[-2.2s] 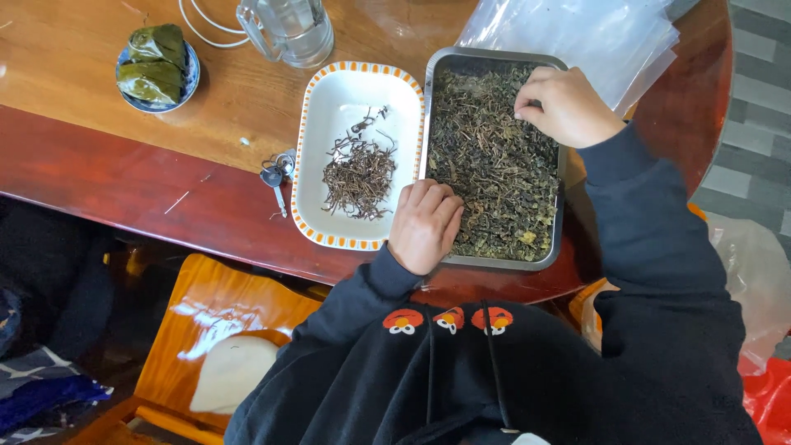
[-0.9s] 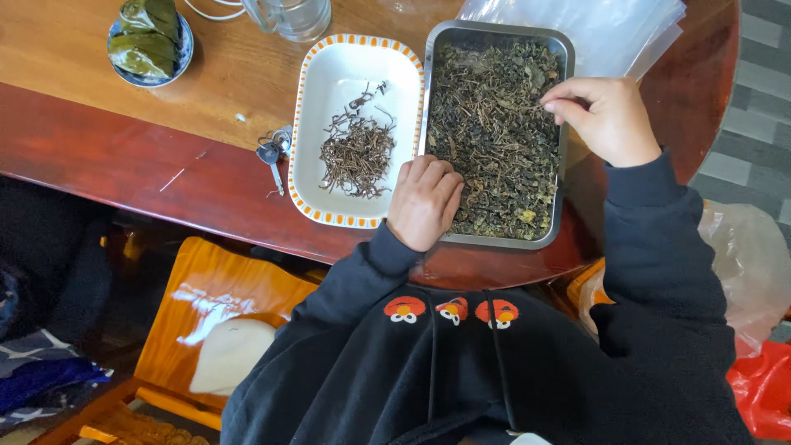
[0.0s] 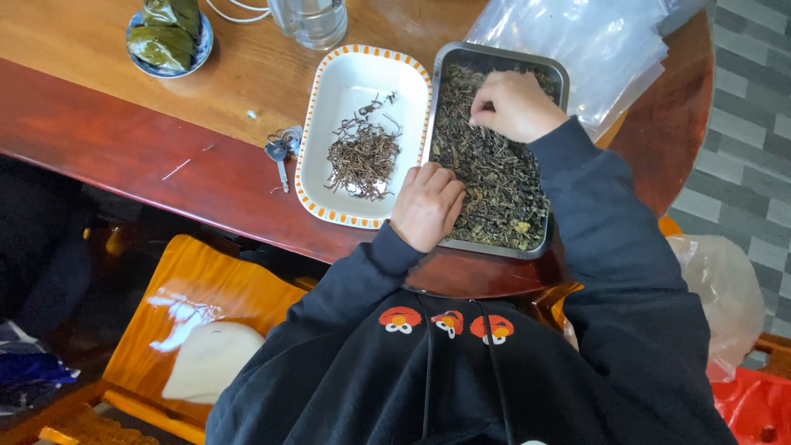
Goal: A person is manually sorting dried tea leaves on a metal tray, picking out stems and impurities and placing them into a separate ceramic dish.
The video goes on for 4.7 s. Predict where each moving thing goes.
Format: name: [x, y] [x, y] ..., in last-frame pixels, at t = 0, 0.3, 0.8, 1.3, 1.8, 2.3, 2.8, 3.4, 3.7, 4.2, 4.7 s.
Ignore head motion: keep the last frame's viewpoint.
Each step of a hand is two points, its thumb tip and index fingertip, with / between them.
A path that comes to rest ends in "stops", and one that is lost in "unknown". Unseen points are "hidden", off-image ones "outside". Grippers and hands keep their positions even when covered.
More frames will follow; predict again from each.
dried tea stem with leaf: hidden hidden hidden hidden hidden hidden [513, 166] [509, 173] [509, 172] [497, 172] hidden
left hand: [464, 189]/[458, 190] [463, 191]/[459, 190] [492, 158]/[481, 149] [471, 165]/[472, 166] [460, 181]/[465, 176] [466, 173]/[467, 170] [473, 167]/[475, 168] [505, 178]/[503, 175] [503, 174]/[506, 170] [490, 175]/[489, 167] [432, 162]/[432, 159]
right hand: [470, 119]/[476, 120] [470, 126]/[475, 129] [525, 134]/[523, 137] [515, 152]/[514, 156] [503, 172]/[503, 173] [502, 175]/[501, 170] [518, 163]/[521, 166] [513, 171]/[515, 172] [508, 173]/[516, 175] [511, 173]/[513, 174] [496, 181]/[504, 179]

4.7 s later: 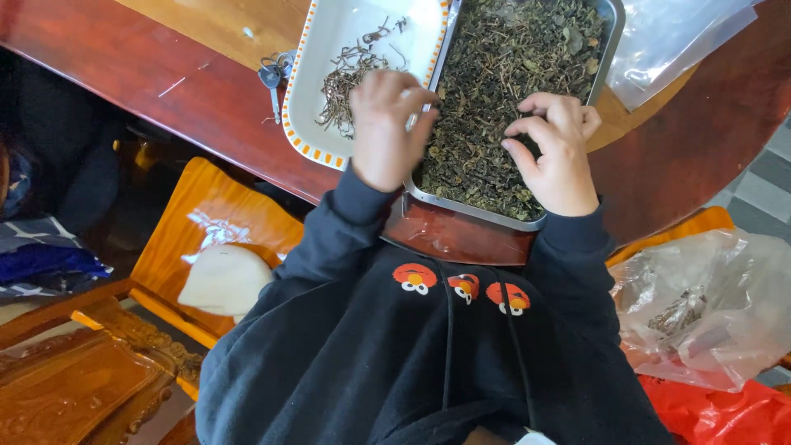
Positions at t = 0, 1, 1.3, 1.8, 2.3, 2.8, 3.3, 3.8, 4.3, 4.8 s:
dried tea stem with leaf: hidden [520, 129] [518, 131] [503, 147] [510, 146] [495, 147] [486, 151] hidden hidden hidden
left hand: [431, 105]/[431, 102] [462, 120]/[454, 129] [404, 110]/[404, 111] [507, 163]/[493, 151] [494, 146]/[488, 150] [490, 147]/[487, 149] [482, 153]/[479, 155] [400, 110]/[407, 115] [478, 120]/[477, 109] [451, 120]/[450, 110]
right hand: [504, 137]/[512, 136] [523, 124]/[523, 128] [522, 125]/[522, 132] [504, 138]/[509, 140] [519, 135]/[516, 136] [499, 142]/[501, 141] [488, 149]/[491, 149] [528, 135]/[530, 142] [503, 129]/[506, 129] [498, 123]/[508, 129]

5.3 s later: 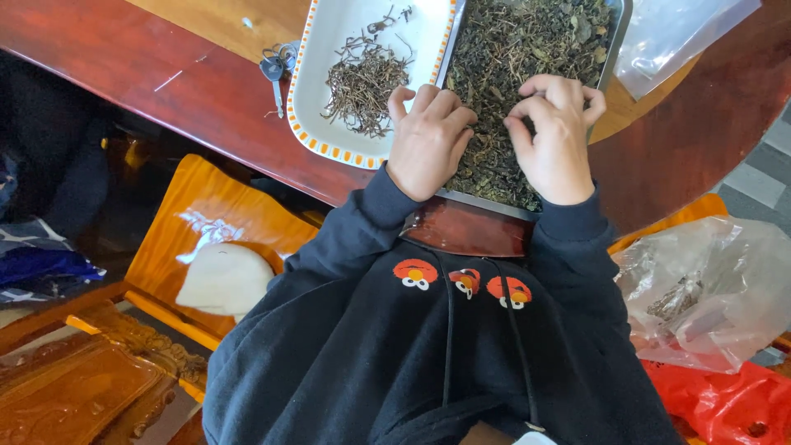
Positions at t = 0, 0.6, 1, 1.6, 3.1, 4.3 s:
dried tea stem with leaf: hidden hidden hidden [563, 48] [514, 88] hidden
left hand: [469, 127]/[470, 121] [445, 107]/[455, 116] [398, 92]/[395, 82] [529, 92]/[522, 98] [511, 77]/[509, 88] [370, 113]/[372, 123]
right hand: [510, 114]/[517, 121] [543, 93]/[547, 93] [515, 77]/[518, 69] [578, 37]/[575, 39] [518, 87]/[526, 94] [406, 52]/[405, 43]

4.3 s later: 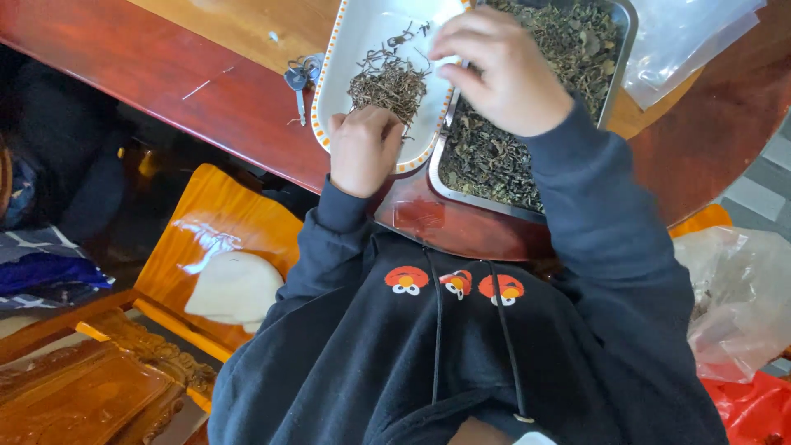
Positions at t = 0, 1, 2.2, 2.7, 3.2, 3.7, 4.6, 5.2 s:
small dried tea piece: hidden hidden hidden [523, 105] [527, 123] [535, 137] hidden hidden
left hand: [394, 124]/[396, 133] [498, 79]/[503, 86] [494, 90]/[502, 88] [513, 108]/[517, 104] [521, 129]/[523, 124] [528, 143]/[530, 140] [370, 95]/[371, 74] [503, 115]/[488, 105]
right hand: [435, 66]/[434, 58] [570, 107]/[566, 107] [543, 102]/[545, 97] [544, 109]/[544, 109] [532, 122]/[533, 118] [538, 138]/[546, 117] [720, 236]/[730, 233] [644, 248]/[653, 239]

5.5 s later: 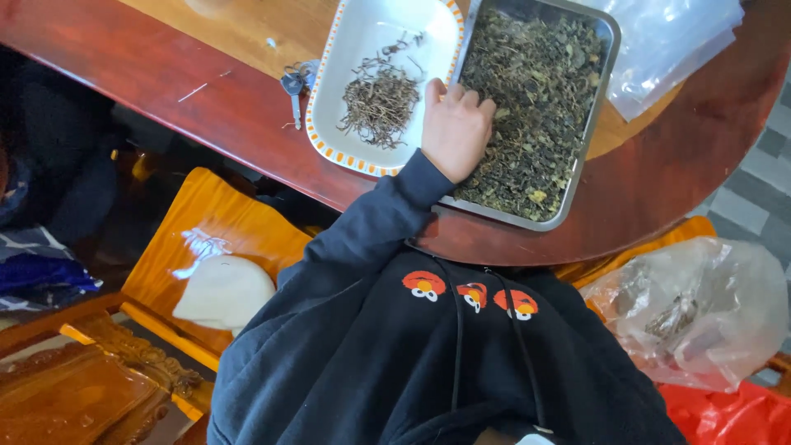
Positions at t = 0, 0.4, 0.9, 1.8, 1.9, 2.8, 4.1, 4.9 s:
dried tea stem with leaf: hidden hidden hidden hidden hidden [529, 89] [517, 103] [519, 91]
left hand: [485, 113]/[480, 122] [478, 103]/[478, 118] [513, 73]/[517, 77] [478, 70]/[492, 58] [478, 69]/[493, 59] [471, 95]/[475, 98] [515, 97]/[506, 114] [512, 95]/[519, 92]
right hand: [627, 273]/[632, 264] [619, 254]/[620, 247] [616, 233]/[611, 228] [508, 83]/[511, 76] [507, 83]/[511, 81] [532, 84]/[534, 90] [522, 103]/[525, 99] [548, 84]/[548, 73]

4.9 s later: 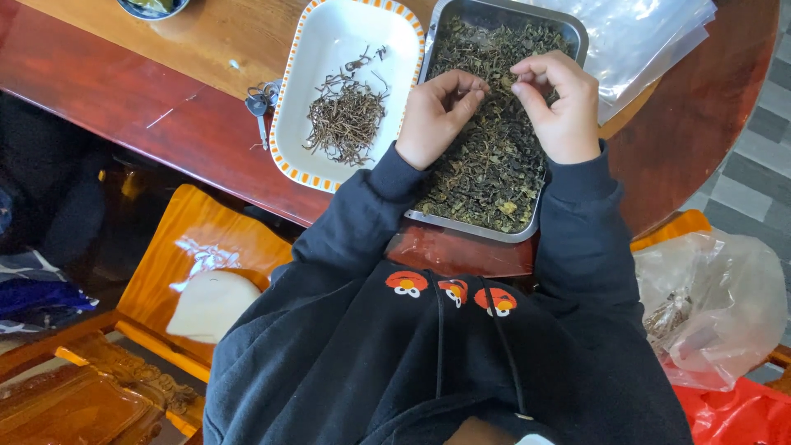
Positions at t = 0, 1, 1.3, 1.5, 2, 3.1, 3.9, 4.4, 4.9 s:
left hand: [480, 94]/[487, 91] [413, 106]/[413, 95] [444, 100]/[445, 105] [441, 104]/[442, 102] [440, 99]/[454, 67] [482, 119]/[483, 107] [466, 113]/[472, 104] [457, 117]/[470, 101] [483, 126]/[482, 115]
right hand: [516, 81]/[513, 71] [471, 103]/[459, 105] [471, 103]/[464, 106] [482, 96]/[480, 103] [463, 131]/[470, 113] [488, 106]/[493, 109] [505, 106]/[501, 96] [477, 147]/[493, 145] [499, 114]/[503, 118]

